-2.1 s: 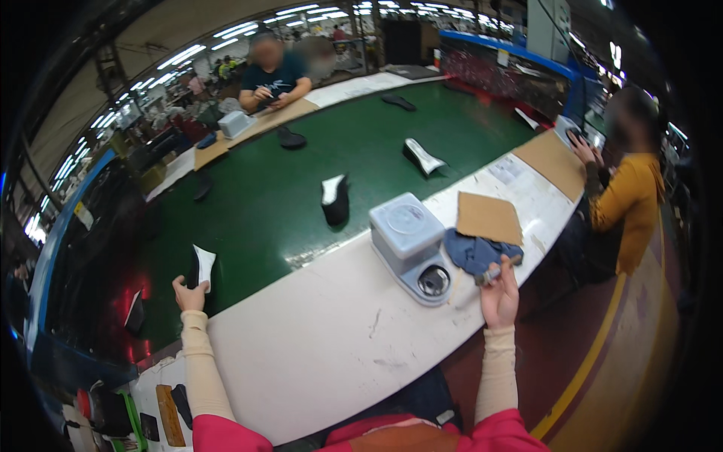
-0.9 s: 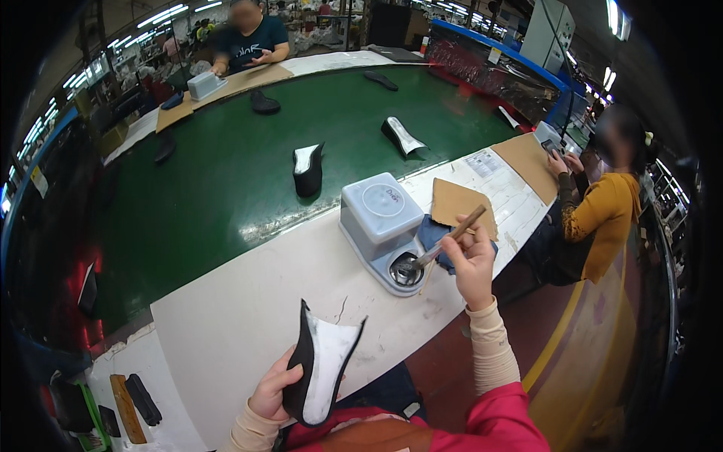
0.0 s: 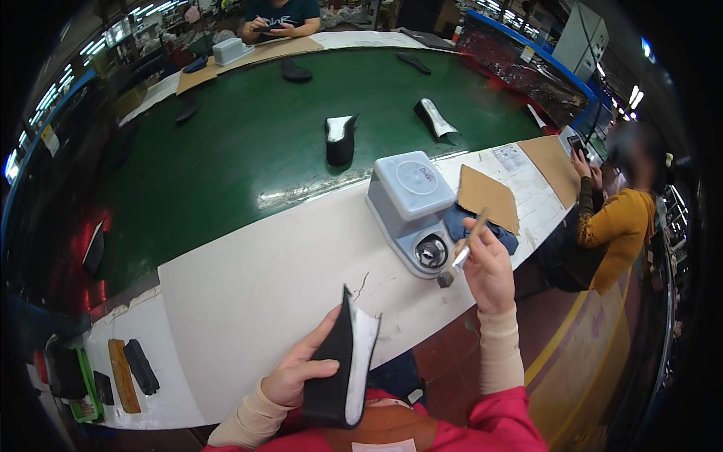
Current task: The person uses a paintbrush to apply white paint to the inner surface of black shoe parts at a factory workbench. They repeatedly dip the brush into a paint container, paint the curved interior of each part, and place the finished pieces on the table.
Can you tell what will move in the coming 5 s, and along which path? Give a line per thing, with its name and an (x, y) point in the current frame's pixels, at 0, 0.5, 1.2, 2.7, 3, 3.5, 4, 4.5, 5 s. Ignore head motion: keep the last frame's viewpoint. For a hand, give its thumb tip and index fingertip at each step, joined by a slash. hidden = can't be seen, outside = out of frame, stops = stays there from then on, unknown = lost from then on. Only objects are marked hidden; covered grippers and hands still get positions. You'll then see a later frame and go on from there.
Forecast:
black wedge shoe part with white interior: (341, 365) (364, 389) (374, 410) (371, 389) stops
wooden-handled paintbrush: (465, 249) (453, 353) (481, 322) (479, 346) (476, 356) (469, 359) (476, 353) (469, 355) (462, 359)
left hand: (336, 368)/(341, 312) (361, 395)/(360, 329) (364, 426)/(381, 360) (372, 409)/(378, 344) (371, 406)/(380, 343) (371, 406)/(376, 341) (373, 407)/(381, 345) (374, 406)/(380, 345) (376, 409)/(373, 339)
right hand: (472, 239)/(466, 223) (423, 362)/(486, 335) (492, 325)/(516, 275) (459, 358)/(522, 319) (444, 368)/(514, 334) (430, 371)/(501, 339) (445, 369)/(516, 324) (435, 371)/(501, 327) (427, 373)/(495, 337)

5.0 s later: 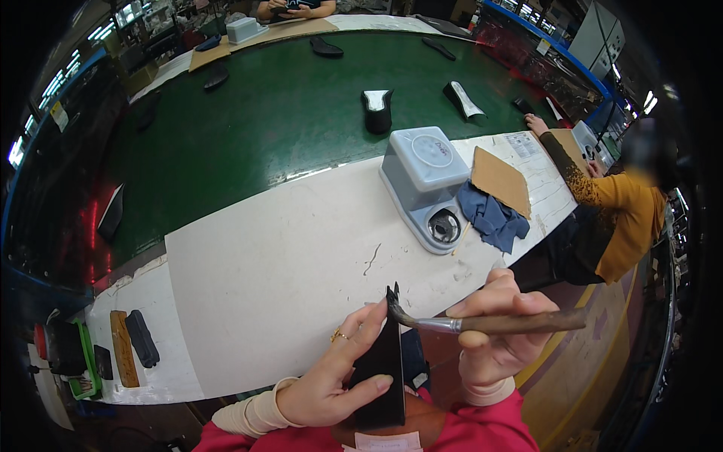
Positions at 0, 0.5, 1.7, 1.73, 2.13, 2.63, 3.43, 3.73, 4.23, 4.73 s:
black wedge shoe part with white interior: (382, 362) (382, 358) (375, 356) (375, 356) (370, 338) (345, 308) (377, 321) (391, 335) (385, 327) (377, 321)
wooden-handled paintbrush: (483, 324) (478, 327) (471, 348) (470, 348) (481, 318) (475, 209) (454, 256) (486, 256) (488, 282) (479, 281)
left hand: (386, 383)/(388, 306) (386, 380)/(379, 300) (378, 374)/(360, 294) (378, 375)/(360, 295) (372, 358)/(350, 282) (338, 304)/(342, 273) (367, 328)/(372, 284) (384, 351)/(395, 303) (385, 342)/(384, 288) (380, 337)/(377, 284)
right hand: (445, 340)/(518, 300) (438, 342)/(510, 302) (430, 360)/(497, 324) (429, 362)/(497, 326) (473, 332)/(504, 276) (470, 211)/(485, 187) (462, 249)/(460, 214) (491, 259)/(513, 213) (479, 294)/(523, 243) (462, 293)/(508, 241)

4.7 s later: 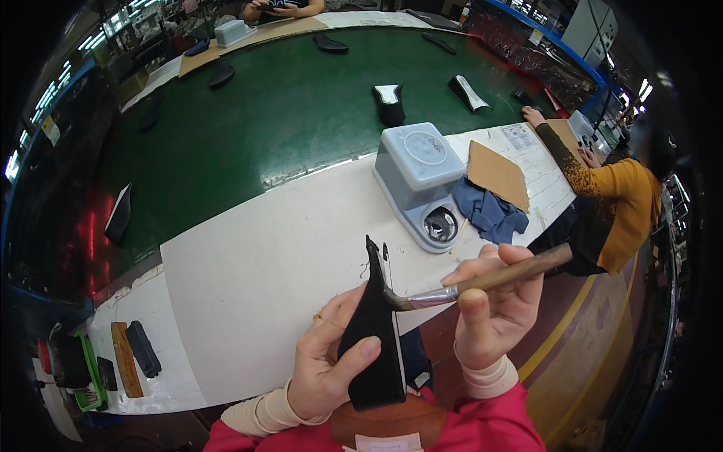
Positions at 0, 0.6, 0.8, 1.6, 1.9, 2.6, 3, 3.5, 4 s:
black wedge shoe part with white interior: (373, 328) (366, 324) (365, 322) (358, 317) (354, 314) (344, 302) (335, 290) (330, 280) (348, 280)
wooden-handled paintbrush: (477, 285) (469, 292) (469, 294) (466, 310) (466, 318) (469, 329) (486, 207) (469, 199) (447, 260)
left hand: (377, 344)/(372, 289) (369, 341)/(358, 286) (367, 341)/(354, 286) (361, 336)/(344, 280) (357, 333)/(342, 277) (341, 315)/(321, 264) (309, 281)/(341, 274) (313, 285)/(321, 261) (344, 307)/(338, 263)
right hand: (459, 298)/(506, 243) (453, 305)/(496, 250) (453, 308)/(494, 252) (449, 326)/(490, 267) (442, 336)/(486, 278) (456, 335)/(493, 278) (483, 208)/(498, 186) (461, 207)/(473, 183) (456, 254)/(450, 221)

